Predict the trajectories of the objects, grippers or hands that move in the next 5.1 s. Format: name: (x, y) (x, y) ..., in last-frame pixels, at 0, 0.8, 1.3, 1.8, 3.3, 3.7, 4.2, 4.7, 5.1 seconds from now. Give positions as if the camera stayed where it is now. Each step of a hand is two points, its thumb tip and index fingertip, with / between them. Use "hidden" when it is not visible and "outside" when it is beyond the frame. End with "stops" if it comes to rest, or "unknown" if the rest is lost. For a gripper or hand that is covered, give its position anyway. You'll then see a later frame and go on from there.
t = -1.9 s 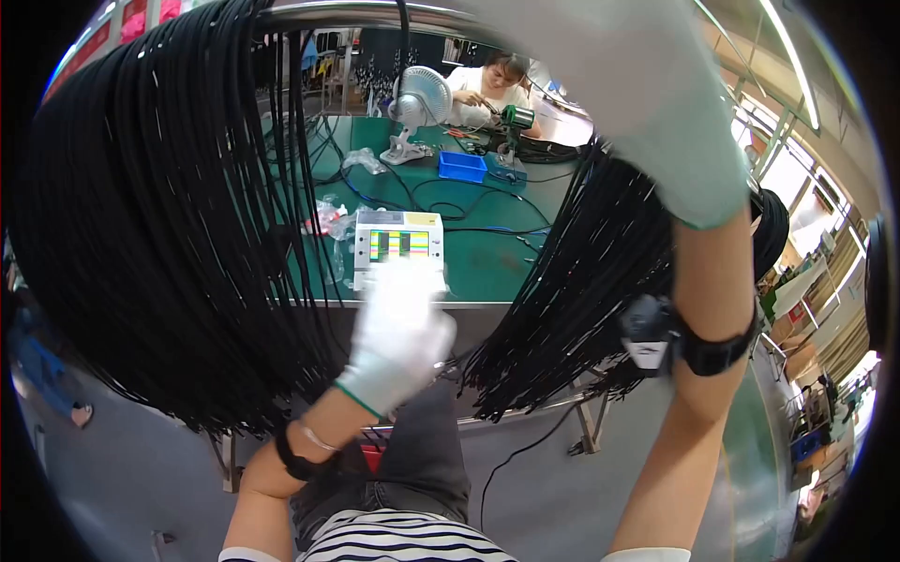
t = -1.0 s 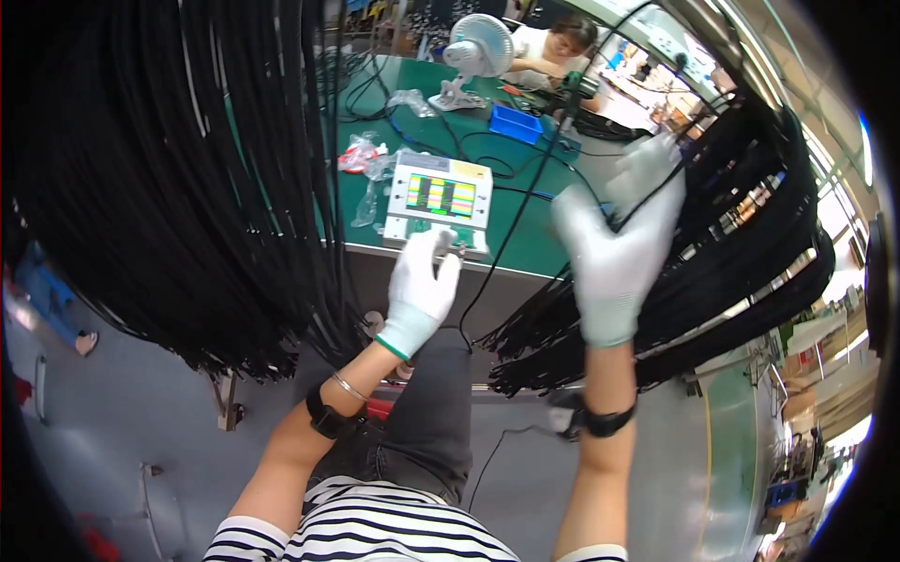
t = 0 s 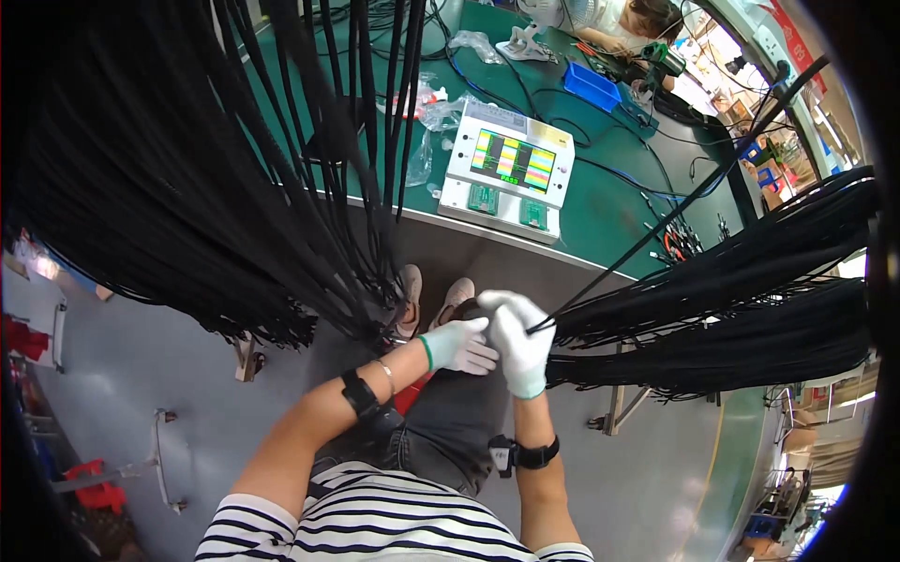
black braided cable: (689, 200) (697, 266) (706, 282) (673, 247) (445, 56) stops
black braided cable: hidden hidden hidden hidden (763, 197) (687, 172) (666, 168) (718, 190) (689, 188)
left hand: (493, 324)/(496, 336) (493, 290)/(503, 287) (483, 232)/(500, 242) (481, 222)/(502, 228) (550, 294)/(563, 264) (570, 294)/(584, 256) (529, 312)/(540, 290) (526, 341)/(544, 322) (541, 321)/(556, 296)
right hand: (499, 316)/(490, 303) (543, 279)/(523, 274) (534, 255)/(517, 261) (533, 250)/(524, 258) unknown

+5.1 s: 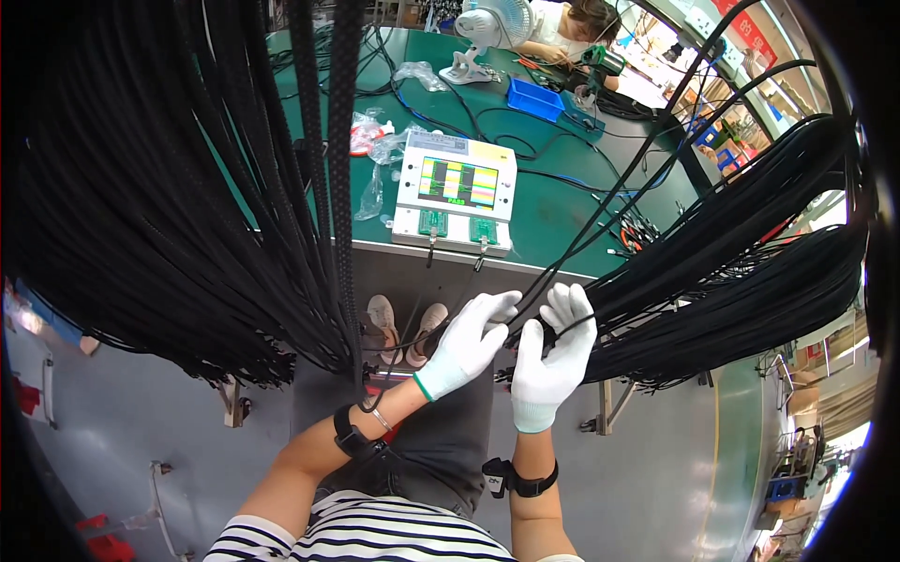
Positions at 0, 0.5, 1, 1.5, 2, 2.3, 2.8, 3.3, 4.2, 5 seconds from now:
black braided cable: (340, 169) (346, 157) (347, 162) (439, 154) (439, 154) (439, 154) (439, 154) (439, 154) (439, 154) hidden
black braided cable: (626, 176) (607, 158) (626, 148) (679, 228) (654, 247) (681, 258) (678, 257) (675, 260) (670, 251) (686, 279)
left hand: (502, 329)/(513, 303) (423, 257)/(425, 249) (441, 285)/(449, 298) (451, 327)/(463, 330) (461, 343)/(466, 352) (454, 285)/(463, 287) (428, 249)/(452, 256) (428, 246)/(452, 253) (476, 357)/(483, 368) (518, 406)/(532, 391)
right hand: (533, 322)/(574, 287) (495, 279)/(477, 286) (481, 272)/(467, 284) (428, 408)/(419, 396) (465, 306)/(459, 307) (462, 299)/(459, 298) (492, 269)/(479, 274) (489, 265)/(479, 280) (485, 252)/(476, 271) (495, 253)/(495, 261)

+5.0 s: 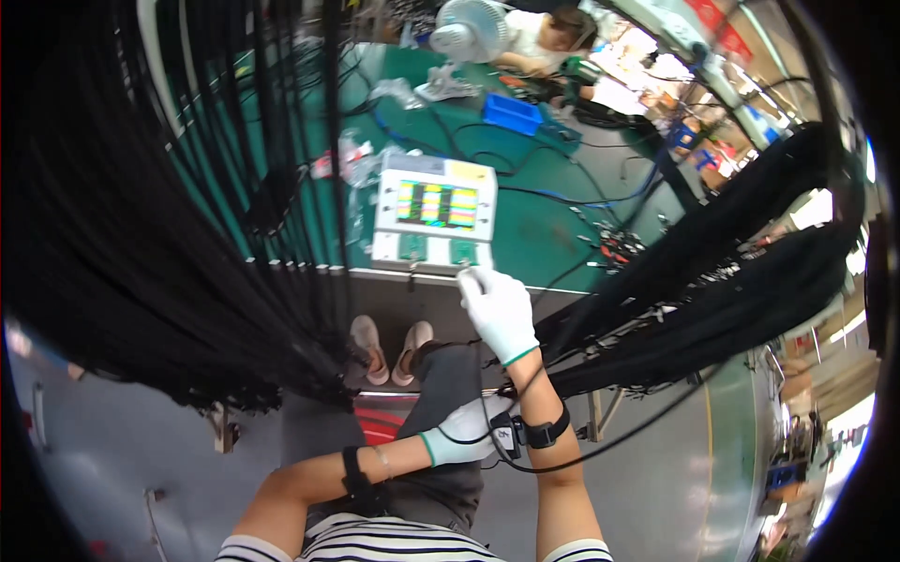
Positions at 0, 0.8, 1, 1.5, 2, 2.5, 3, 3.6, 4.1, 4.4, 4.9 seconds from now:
black braided cable: (661, 288) (318, 156) (318, 156) (318, 156) (300, 192) (303, 178) (328, 173) (347, 172) (336, 179) stops
black braided cable: hidden (629, 152) (586, 172) (583, 221) (563, 197) (571, 185) (600, 208) (592, 214) (590, 218) (592, 224) (586, 224)
left hand: (501, 422)/(514, 406) (493, 341)/(501, 307) (455, 371)/(464, 371) (464, 358)/(474, 361) (396, 292)/(400, 287) (409, 265)/(421, 277) (414, 283)/(428, 293) (406, 272)/(420, 280) (406, 262)/(421, 272) (405, 264)/(418, 274) (374, 283)/(393, 278)
right hand: (467, 273)/(468, 280) (639, 203)/(724, 147) (477, 333)/(472, 314) (494, 371)/(494, 355) (489, 290)/(475, 290) (461, 266)/(451, 280) (479, 285)/(476, 288) (463, 278)/(449, 286) (467, 275)/(450, 283) (469, 272)/(451, 282) (469, 268)/(452, 274)

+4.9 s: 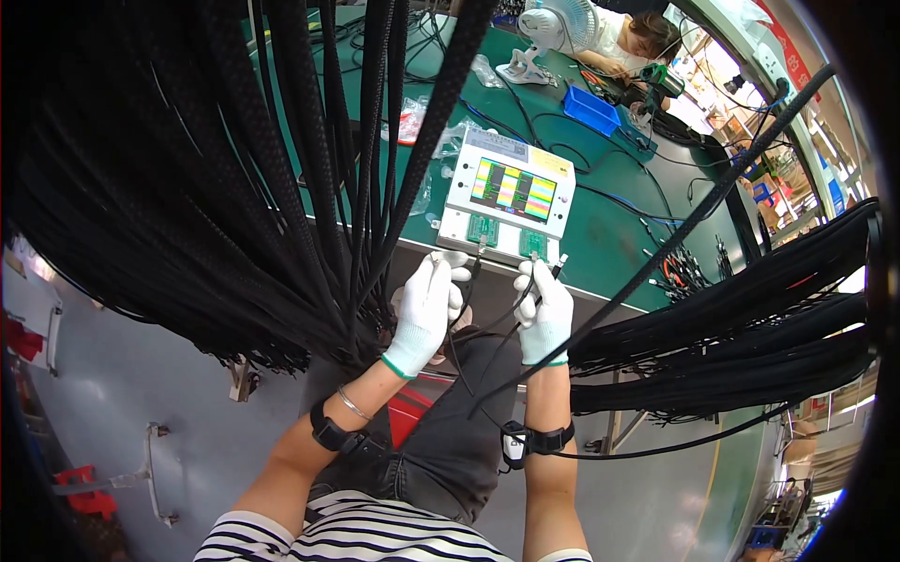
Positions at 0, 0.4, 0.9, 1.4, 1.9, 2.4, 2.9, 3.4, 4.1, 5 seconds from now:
black braided cable: (426, 148) (476, 266) (476, 266) (476, 266) (475, 262) (476, 263) (474, 252) (490, 274) (512, 291) hidden
black braided cable: (668, 246) (641, 219) (636, 221) (619, 201) (610, 188) (621, 206) (615, 194) (639, 203) (678, 230) (609, 191)
left hand: (444, 261)/(463, 259) (437, 261)/(458, 259) (433, 281)/(461, 283) (453, 292)/(480, 295) (472, 314)/(492, 317) (477, 318)/(493, 318) (473, 245)/(463, 249) (490, 270)/(487, 271) (480, 251)/(507, 279) (455, 289)/(470, 304)
right hand: (542, 264)/(524, 267) (554, 278)/(529, 283) (538, 350)/(513, 344) (516, 363)/(504, 356) (536, 284)/(534, 280) (526, 261)/(533, 263) (533, 257)/(539, 260) (519, 277)/(523, 282) (545, 287)/(543, 277) (527, 269)/(524, 270)

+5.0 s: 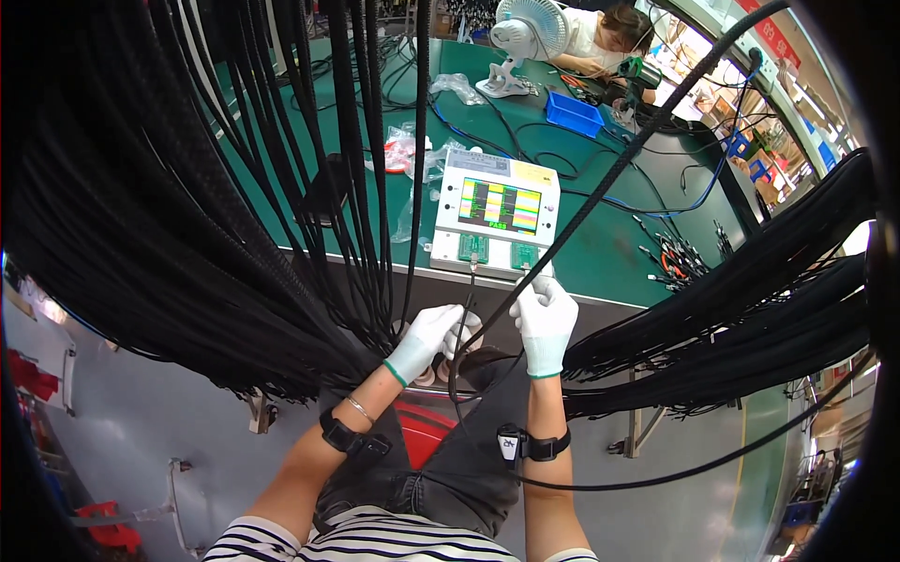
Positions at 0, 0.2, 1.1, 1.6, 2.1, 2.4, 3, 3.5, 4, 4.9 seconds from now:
black braided cable: (598, 194) (603, 195) (471, 277) (471, 277) (471, 277) (471, 277) (471, 277) (471, 277) (472, 278) (431, 100)
black braided cable: hidden hidden hidden (772, 164) (792, 249) (811, 216) (785, 152) (728, 193) (644, 181) (713, 259)
left hand: (457, 308)/(473, 321) (467, 324)/(480, 338) (350, 267)/(376, 247) (514, 312)/(542, 309) (482, 300)/(506, 303) unknown
right hand: (523, 282)/(521, 283) (524, 279)/(521, 282) (836, 267)/(865, 245) unknown

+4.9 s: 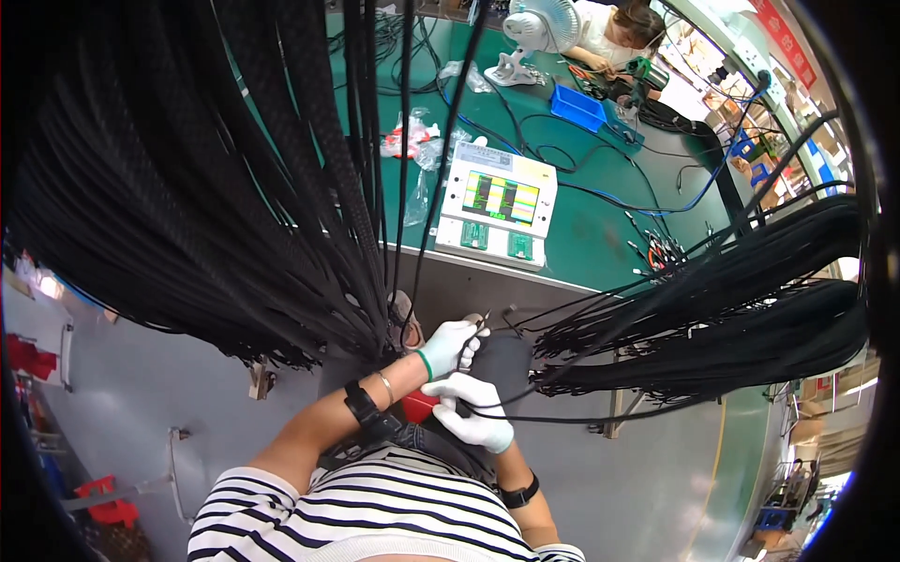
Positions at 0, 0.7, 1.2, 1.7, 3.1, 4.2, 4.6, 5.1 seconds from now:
black braided cable: (696, 260) (680, 270) (675, 263) (678, 270) (455, 172) (455, 172) (455, 172) (450, 143)
black braided cable: hidden hidden hidden hidden hidden (623, 223) (606, 212) (604, 420)
left hand: (475, 324)/(484, 333) (468, 306)/(471, 295) (475, 259)/(469, 267) (475, 254)/(472, 265) (418, 265)/(443, 249) (498, 349)/(506, 342) (485, 366)/(495, 349) (455, 261)/(453, 257)
right hand: (444, 398)/(435, 386) (515, 302)/(503, 296) (509, 274)/(495, 276) (514, 274)/(501, 274) unknown

